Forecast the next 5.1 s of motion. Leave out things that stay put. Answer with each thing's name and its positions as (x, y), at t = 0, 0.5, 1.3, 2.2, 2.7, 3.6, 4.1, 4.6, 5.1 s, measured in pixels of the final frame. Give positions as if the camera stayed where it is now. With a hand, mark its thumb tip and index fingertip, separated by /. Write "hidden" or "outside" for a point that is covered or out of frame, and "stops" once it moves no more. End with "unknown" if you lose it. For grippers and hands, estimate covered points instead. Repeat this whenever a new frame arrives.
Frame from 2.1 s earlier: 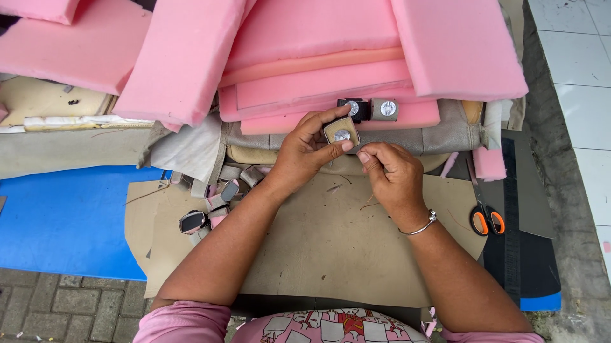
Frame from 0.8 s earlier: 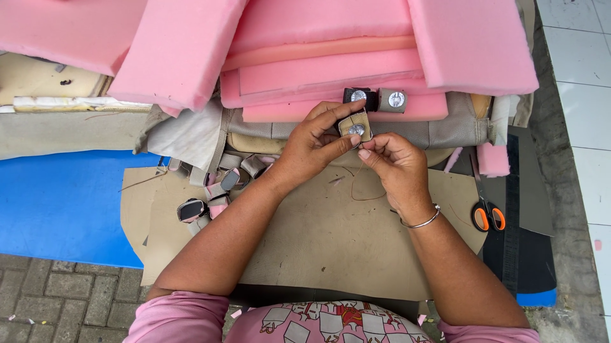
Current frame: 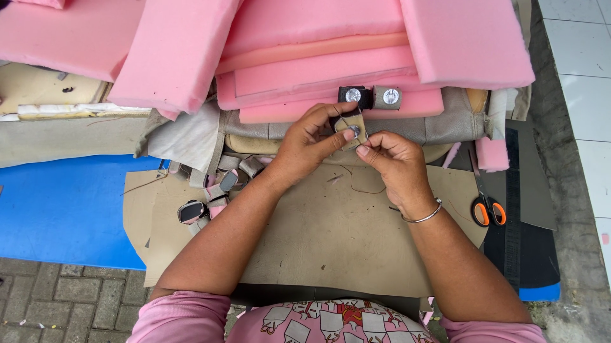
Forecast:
tan and black square pad with silver button: (350, 130) (358, 151) (360, 161) (359, 157) (357, 163) (327, 128) (316, 122) (318, 120) (321, 119)
long needle with brown thread: (357, 139) (361, 157) (369, 154) (387, 134) (419, 114) (439, 107) (462, 101) (459, 102) (389, 123)
left hand: (352, 134)/(352, 103) (360, 161)/(364, 131) (361, 168)/(365, 141) (370, 167)/(378, 151) (368, 169)/(372, 157) (324, 116)/(341, 110) (311, 91)/(337, 113) (313, 119)/(328, 106) (320, 113)/(333, 102)
right hand: (360, 146)/(364, 147) (366, 141)/(368, 127) (370, 140)/(374, 142) (385, 132)/(382, 139) (408, 122)/(406, 127) (431, 119)/(434, 123) (449, 119)/(455, 117) (448, 118)/(454, 118) (398, 132)/(397, 134)

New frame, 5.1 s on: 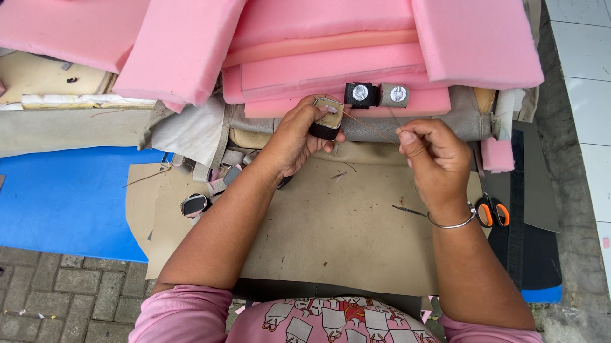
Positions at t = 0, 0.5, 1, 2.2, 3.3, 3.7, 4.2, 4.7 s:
tan and black square pad with silver button: (327, 116) (336, 122) (341, 125) (337, 111) (325, 107) stops
long needle with brown thread: (396, 121) (359, 134) (361, 133) (354, 130) (344, 130) (344, 129) (346, 132) (347, 133)
left hand: (326, 110)/(340, 99) (337, 114)/(348, 107) (344, 118)/(351, 110) (339, 117)/(340, 91) (327, 114)/(328, 85) stops
right hand: (405, 130)/(404, 132) (373, 142)/(372, 142) (378, 140)/(376, 142) (376, 131)/(374, 121) (361, 115)/(366, 85) (363, 117)/(364, 84) (366, 101)/(367, 81) (366, 111)/(371, 73)

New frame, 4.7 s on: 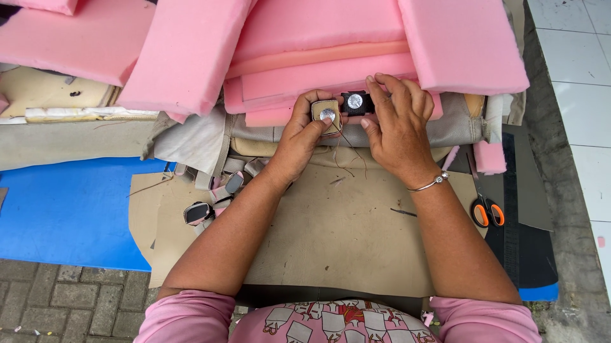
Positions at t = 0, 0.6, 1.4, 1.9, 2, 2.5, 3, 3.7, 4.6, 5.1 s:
tan and black square pad with silver button: (327, 115) (331, 118) (335, 120) (326, 114) (325, 112) (322, 108) (335, 116) (341, 119) (343, 120) (345, 123)
left hand: (327, 121)/(328, 95) (333, 124)/(336, 97) (345, 132)/(348, 105) (328, 120)/(330, 95) (327, 120)/(327, 94) (324, 115)/(321, 86) (340, 126)/(340, 99) (344, 126)/(348, 101) (345, 124)/(346, 92) (345, 126)/(347, 100)
right hand: (364, 118)/(367, 81) (387, 116)/(386, 87) (388, 112)/(385, 89) (377, 117)/(381, 88) (378, 115)/(378, 95) (352, 142)/(350, 138) (361, 143)/(361, 142) (360, 145)/(359, 144) (362, 143)/(364, 136) (358, 147)/(360, 151)

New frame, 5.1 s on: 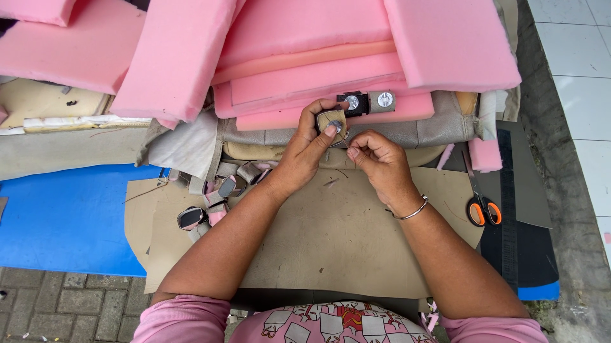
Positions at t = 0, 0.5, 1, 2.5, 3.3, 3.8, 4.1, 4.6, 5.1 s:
tan and black square pad with silver button: (332, 125) (343, 133) (340, 134) (348, 159) (354, 162) (351, 162) (354, 162) (350, 160) (350, 159)
long needle with brown thread: (346, 142) (349, 156) (348, 153) (354, 145) (374, 141) (366, 137) (373, 135) (370, 135) (377, 132)
left hand: (332, 127)/(333, 101) (344, 137)/(350, 114) (344, 138)/(342, 110) (355, 165)/(359, 144) (357, 165)/(362, 149) (354, 166)/(360, 148) (358, 162)/(364, 146) (357, 162)/(361, 146) (350, 146)/(358, 141)
right hand: (349, 148)/(350, 152) (352, 147)/(354, 152) (359, 138)/(362, 124) (356, 149)/(357, 145) (373, 138)/(370, 142) (360, 144)/(358, 149) (368, 140)/(366, 148) (360, 144)/(362, 146) (370, 140)/(372, 142)

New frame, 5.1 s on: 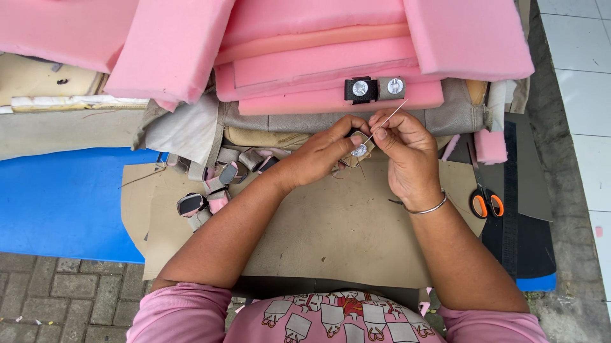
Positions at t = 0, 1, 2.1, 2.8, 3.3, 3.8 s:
tan and black square pad with silver button: (357, 148) (362, 141) (353, 156) (346, 127) (352, 142) (354, 144)
long needle with brown thread: (386, 120) (401, 115) (382, 122) (397, 112) (414, 112) (432, 112)
left hand: (358, 134)/(366, 130) (353, 127)/(366, 113) (362, 138)/(369, 129) (357, 142)/(355, 111) (360, 158)/(366, 131) (370, 155)/(368, 140)
right hand: (378, 129)/(380, 131) (394, 121)/(390, 126) (373, 134)/(372, 138) (388, 122)/(384, 120) (372, 131)/(374, 135) (419, 117)/(418, 123)

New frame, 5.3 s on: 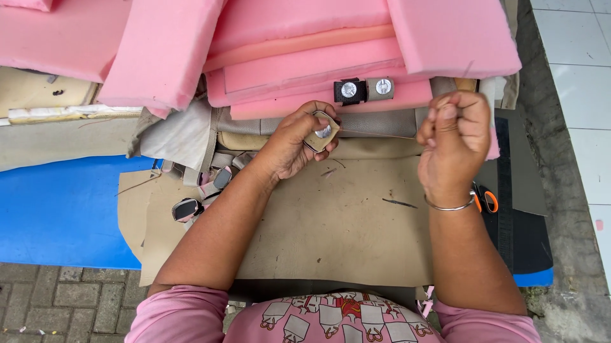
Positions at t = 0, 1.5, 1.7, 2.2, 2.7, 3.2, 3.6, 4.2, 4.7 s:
tan and black square pad with silver button: (321, 131) (337, 130) (337, 129) (334, 126) (338, 127) (341, 131) (350, 146) (340, 139) (343, 146)
long needle with brown thread: (458, 84) (378, 116) (370, 116) (348, 116) (349, 118) (359, 113) (358, 129) (356, 131) (383, 116)
left hand: (327, 121)/(335, 112) (338, 117)/(350, 109) (333, 113)/(349, 109) (330, 108)/(344, 99) (337, 116)/(346, 106) (340, 116)/(353, 114) (348, 128)/(361, 130) (334, 123)/(350, 119) (343, 122)/(356, 127)
right hand: (450, 99)/(451, 103) (361, 128)/(360, 119) (373, 127)/(363, 120) (360, 137)/(356, 121) (363, 135)/(357, 124) (368, 131)/(368, 118) (366, 131)/(364, 131) (361, 140)/(370, 133) (377, 124)/(379, 131)

